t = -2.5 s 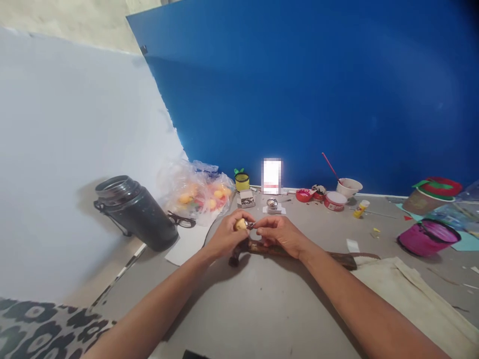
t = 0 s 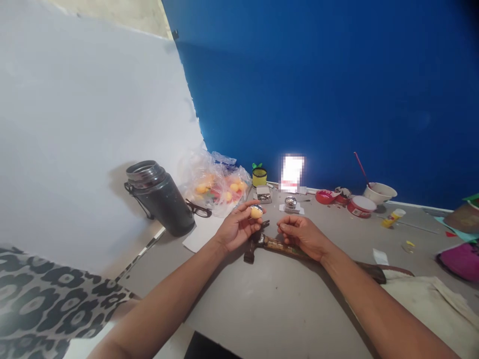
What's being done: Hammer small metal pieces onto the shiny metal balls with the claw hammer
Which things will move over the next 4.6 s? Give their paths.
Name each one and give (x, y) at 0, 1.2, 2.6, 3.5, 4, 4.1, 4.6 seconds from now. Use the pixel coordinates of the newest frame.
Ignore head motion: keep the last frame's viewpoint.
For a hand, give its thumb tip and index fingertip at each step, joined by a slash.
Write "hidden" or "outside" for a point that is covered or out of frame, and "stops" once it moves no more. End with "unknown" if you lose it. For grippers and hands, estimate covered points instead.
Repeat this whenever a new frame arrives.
claw hammer with wooden handle: (299, 255) (299, 255) (299, 255) (299, 255) (311, 251) (311, 251) (304, 224)
yellow ball with shiny metal studs: (257, 211) (267, 222) (268, 225) (273, 227) (257, 213) (253, 207) (256, 214)
left hand: (254, 209)/(259, 203) (271, 227)/(269, 216) (274, 227)/(270, 217) (279, 231)/(274, 221) (263, 216)/(261, 203) (258, 212)/(256, 199) (262, 219)/(261, 207)
right hand: (278, 226)/(280, 227) (277, 226)/(276, 225) (276, 225)/(276, 224) (279, 228)/(278, 224) (277, 247)/(280, 240) (279, 249)/(281, 244) (285, 215)/(287, 214)

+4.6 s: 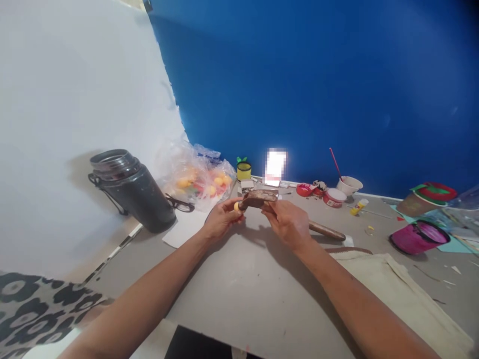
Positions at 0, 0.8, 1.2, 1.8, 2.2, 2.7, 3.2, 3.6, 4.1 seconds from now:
claw hammer with wooden handle: (284, 214) (291, 211) (291, 233) (291, 236) (299, 232) stops
yellow ball with shiny metal studs: (239, 207) (238, 208) (231, 196) (231, 201) (246, 185) hidden hidden hidden (243, 225)
left hand: (245, 212)/(244, 200) (244, 214)/(243, 201) (235, 200)/(233, 188) (236, 202)/(234, 196) (246, 190)/(248, 190) (249, 191)/(252, 193) (249, 186)/(251, 187) (253, 206)/(251, 205) (258, 214)/(253, 220)
right hand: (267, 207)/(269, 206) (268, 205)/(270, 204) (262, 228)/(261, 225) (252, 236)/(256, 234) (250, 235)/(256, 232) (249, 236)/(255, 232) (250, 236)/(255, 233) (254, 221)/(255, 217) (256, 218)/(254, 218)

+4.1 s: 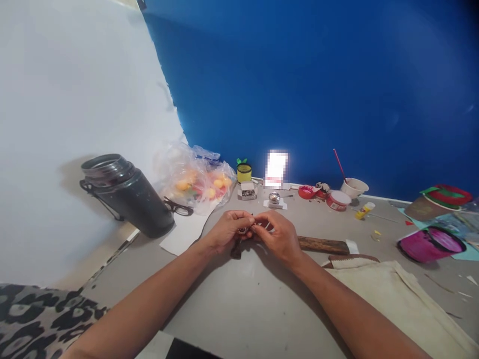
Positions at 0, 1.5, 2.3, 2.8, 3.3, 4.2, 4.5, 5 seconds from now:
claw hammer with wooden handle: (302, 243) (302, 243) (302, 243) (302, 243) (302, 243) (288, 217) (293, 215) (286, 219)
yellow ball with shiny metal studs: (242, 231) (243, 218) (244, 226) (245, 227) (243, 223) (230, 214) (237, 218) (234, 221)
left hand: (257, 220)/(252, 226) (248, 224)/(247, 212) (252, 235)/(252, 220) (251, 235)/(253, 220) (251, 232)/(251, 214) (236, 220)/(237, 207) (243, 224)/(243, 214) (243, 225)/(245, 215)
right hand: (255, 224)/(253, 224) (257, 219)/(259, 220) (251, 228)/(254, 228) (250, 228)/(255, 229) (255, 221)/(260, 226) (265, 214)/(267, 207) (267, 211)/(270, 207) (265, 211)/(266, 207)

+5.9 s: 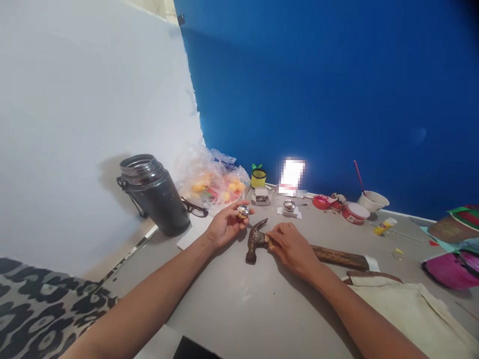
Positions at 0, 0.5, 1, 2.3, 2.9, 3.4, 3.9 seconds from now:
claw hammer with wooden handle: (308, 252) (326, 244) stops
yellow ball with shiny metal studs: (242, 212) (238, 215) (240, 214) hidden (260, 248) (267, 235) (264, 224)
left hand: (240, 215)/(248, 203) (240, 208)/(242, 210) (250, 203)/(251, 207) (265, 197)/(266, 199) (274, 232)/(266, 238) (269, 228)/(275, 225) (262, 218)/(268, 216)
right hand: (272, 246)/(268, 243) (271, 248)/(267, 244) (270, 248)/(267, 243) (269, 249)/(265, 241) (271, 236)/(268, 238) (283, 226)/(276, 229) (280, 224)/(281, 226)

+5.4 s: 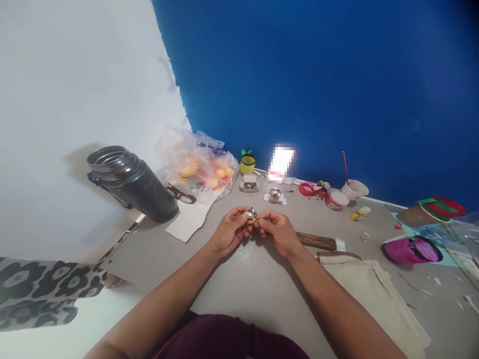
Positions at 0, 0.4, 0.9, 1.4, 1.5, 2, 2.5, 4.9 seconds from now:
claw hammer with wooden handle: (302, 239) (302, 239) (302, 239) (302, 239) (302, 239) (302, 239) (290, 246) (288, 230)
yellow ball with shiny metal studs: (251, 216) (251, 217) (251, 217) (251, 216) (251, 215) (252, 217) (241, 213) (231, 215)
left hand: (250, 215)/(250, 212) (251, 217)/(249, 212) (253, 217)/(250, 213) (253, 217)/(249, 213) (254, 217)/(249, 214) (255, 218)/(250, 214) (237, 204)/(242, 207) (230, 198)/(237, 217)
right hand: (257, 221)/(258, 221) (257, 222)/(258, 221) (255, 221)/(258, 223) (255, 219)/(263, 218) (255, 219)/(263, 219) (252, 221)/(260, 220) (257, 231)/(262, 227) (262, 215)/(262, 209)

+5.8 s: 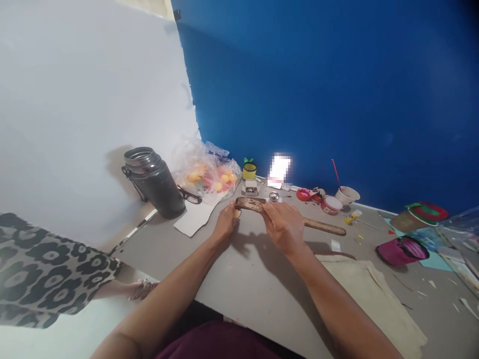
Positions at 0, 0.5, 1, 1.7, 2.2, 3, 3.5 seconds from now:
claw hammer with wooden handle: (288, 216) (296, 216) (288, 216) (290, 238) (288, 235) stops
yellow ball with shiny metal studs: (236, 213) (238, 214) (235, 213) (229, 202) (235, 192) hidden hidden
right hand: (264, 210)/(261, 205) (267, 207)/(265, 203) (263, 210)/(262, 205) (259, 232)/(258, 227) stops

